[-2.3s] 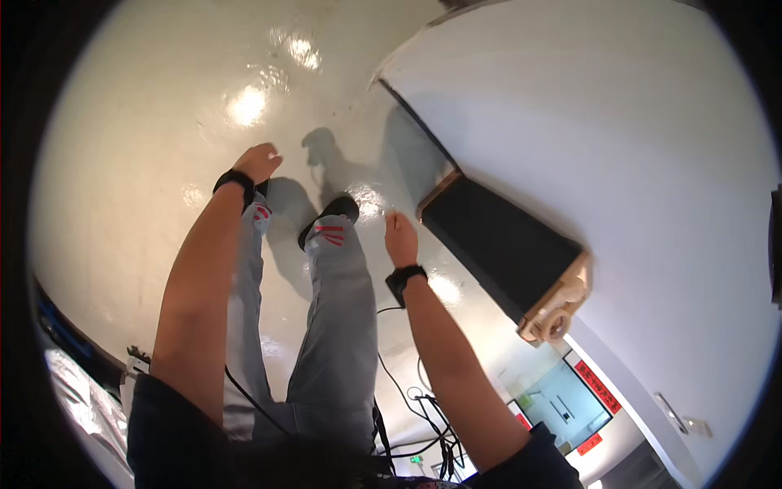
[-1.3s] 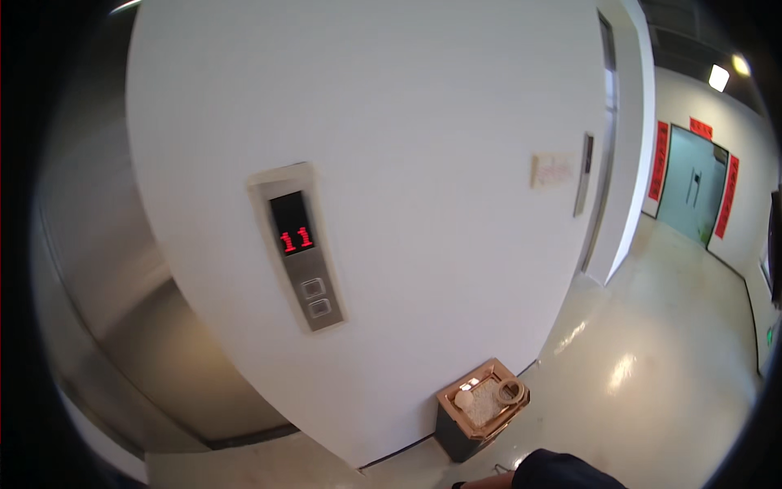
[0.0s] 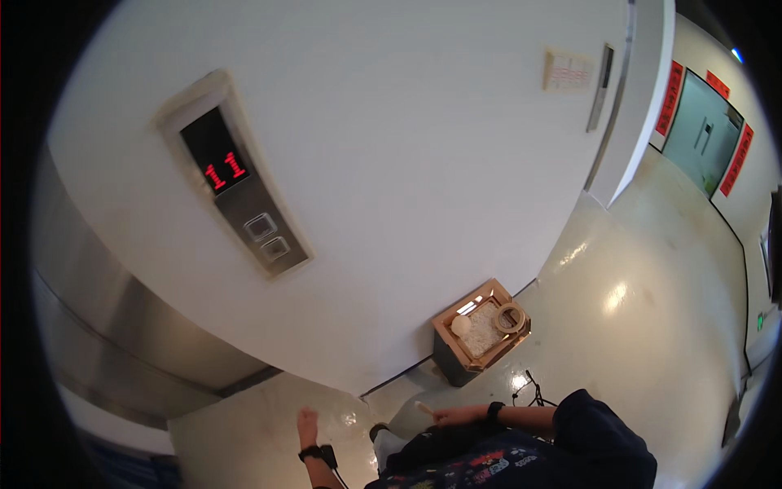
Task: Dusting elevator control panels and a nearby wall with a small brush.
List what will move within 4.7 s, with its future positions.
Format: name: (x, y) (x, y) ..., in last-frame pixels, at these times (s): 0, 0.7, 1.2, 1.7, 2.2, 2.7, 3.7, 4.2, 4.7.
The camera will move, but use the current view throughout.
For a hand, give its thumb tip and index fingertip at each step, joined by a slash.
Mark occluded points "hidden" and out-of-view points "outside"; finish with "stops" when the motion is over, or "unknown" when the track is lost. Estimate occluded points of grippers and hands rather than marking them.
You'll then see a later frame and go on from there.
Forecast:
small wooden paintbrush: (425, 410) (476, 253) (360, 315) (338, 340) (331, 334) (387, 331) (454, 146) (352, 73) (376, 205)
left hand: (313, 411)/(309, 405) (245, 333)/(229, 332) (258, 341)/(236, 327) (265, 347)/(239, 327) (281, 378)/(274, 360) (316, 335)/(272, 318) (292, 336)/(243, 326) (299, 323)/(247, 323) (298, 333)/(248, 324)
right hand: (435, 423)/(436, 424) (462, 307)/(478, 269) (387, 355)/(391, 323) (360, 371)/(364, 368) (361, 360)/(361, 351) (427, 364)/(421, 351) (528, 171)/(514, 170) (430, 110)/(414, 101) (433, 199)/(422, 190)

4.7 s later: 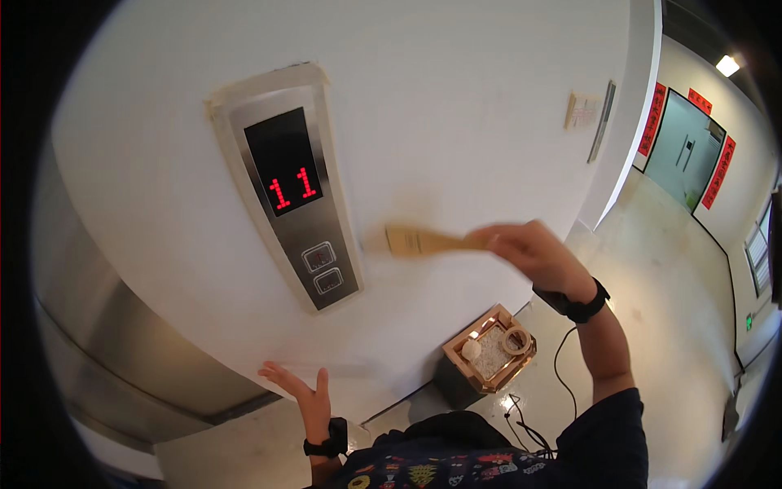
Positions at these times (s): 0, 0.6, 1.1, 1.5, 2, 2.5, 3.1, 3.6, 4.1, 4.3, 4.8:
small wooden paintbrush: (434, 242) (446, 248) (500, 292) (556, 291) (606, 273) (662, 273) (671, 233) (660, 224) (663, 218) stops
left hand: (322, 367)/(267, 359) (315, 364)/(266, 359) (436, 340)/(417, 307) (562, 314)/(564, 314) (608, 300)/(604, 279) (634, 294)/(635, 283) (663, 259)/(664, 248) (656, 246)/(655, 236) (661, 242)/(659, 229) stops
right hand: (492, 238)/(477, 228) (492, 288)/(476, 283) (516, 326)/(514, 307) (563, 342)/(569, 318) (661, 302)/(665, 294) (652, 277)/(654, 266) (679, 234)/(706, 231) (682, 226)/(684, 213) (689, 222)/(692, 218) (691, 222)/(703, 212) (692, 224)/(708, 216)

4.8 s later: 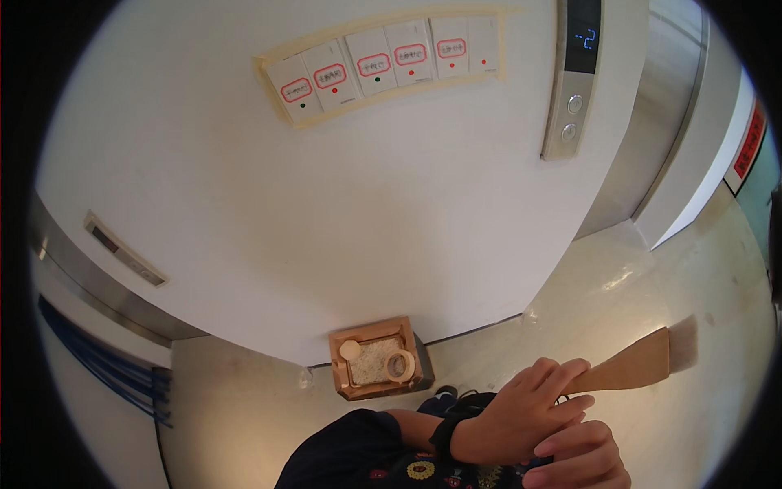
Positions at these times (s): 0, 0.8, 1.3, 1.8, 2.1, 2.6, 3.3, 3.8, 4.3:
small wooden paintbrush: (627, 368) (633, 367) (631, 375) (628, 381) (628, 382) (626, 383) (623, 381) (511, 236) (607, 37)
left hand: (572, 416)/(585, 392) (577, 415)/(594, 393) (572, 417)/(588, 398) (570, 424)/(586, 405) (570, 425)/(586, 406) (569, 424)/(587, 406) (565, 426)/(584, 401) (501, 296)/(523, 275) (439, 294)/(429, 271)

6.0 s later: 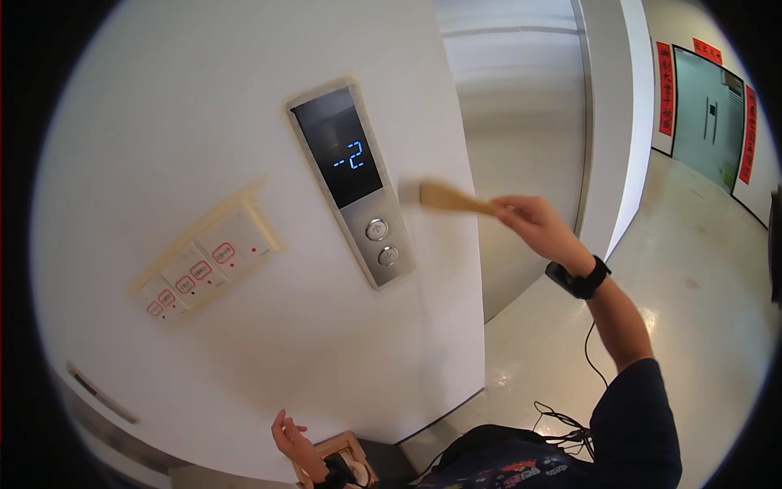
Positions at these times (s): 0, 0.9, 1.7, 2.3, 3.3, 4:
small wooden paintbrush: (458, 202) (466, 298) (247, 338) (217, 397) (345, 258) (265, 174)
left hand: (284, 416)/(286, 411) (275, 454)/(270, 446) (227, 474)/(219, 467) outside/(223, 487) (233, 485)/(227, 479) (227, 488)/(222, 483)
right hand: (487, 227)/(479, 220) (478, 326)/(463, 332) (279, 373)/(278, 385) (251, 412)/(253, 426) (371, 224)/(385, 225) (291, 162)/(309, 151)

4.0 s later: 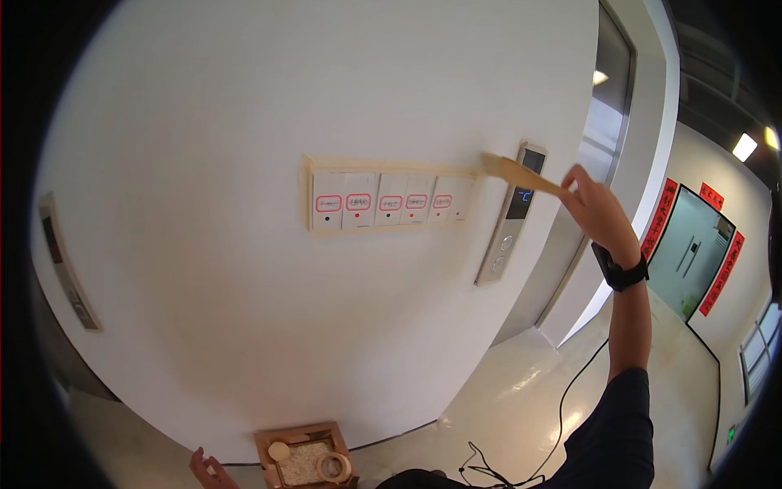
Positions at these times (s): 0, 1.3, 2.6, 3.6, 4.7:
small wooden paintbrush: (524, 178) (492, 157) (310, 294) (468, 268) (510, 271)
left hand: (211, 458)/(199, 449) (203, 468)/(193, 459) (202, 488)/(191, 478) (212, 463)/(201, 454) (236, 446)/(223, 436)
right hand: (563, 189)/(569, 190) (499, 121)/(511, 132) (323, 297)/(327, 284) (475, 307)/(472, 303) (525, 282)/(519, 276)

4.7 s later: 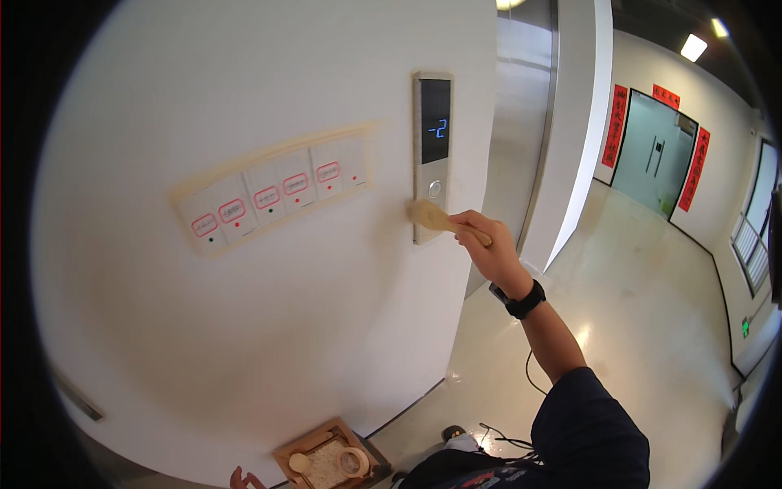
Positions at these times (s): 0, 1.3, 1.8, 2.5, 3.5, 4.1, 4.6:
small wooden paintbrush: (441, 222) (485, 182) (481, 220) (470, 250) (477, 121) (429, 240) (429, 381)
left hand: (249, 474)/(236, 468) (310, 435)/(292, 432) (317, 420)/(302, 413) (313, 389)/(301, 377) (260, 480)/(246, 472) outside outside
right hand: (461, 230)/(453, 225) (504, 187)/(493, 186) (497, 236)/(489, 233) (493, 254)/(485, 256) (472, 130)/(469, 141) (440, 267)/(439, 270) (434, 372)/(435, 375)

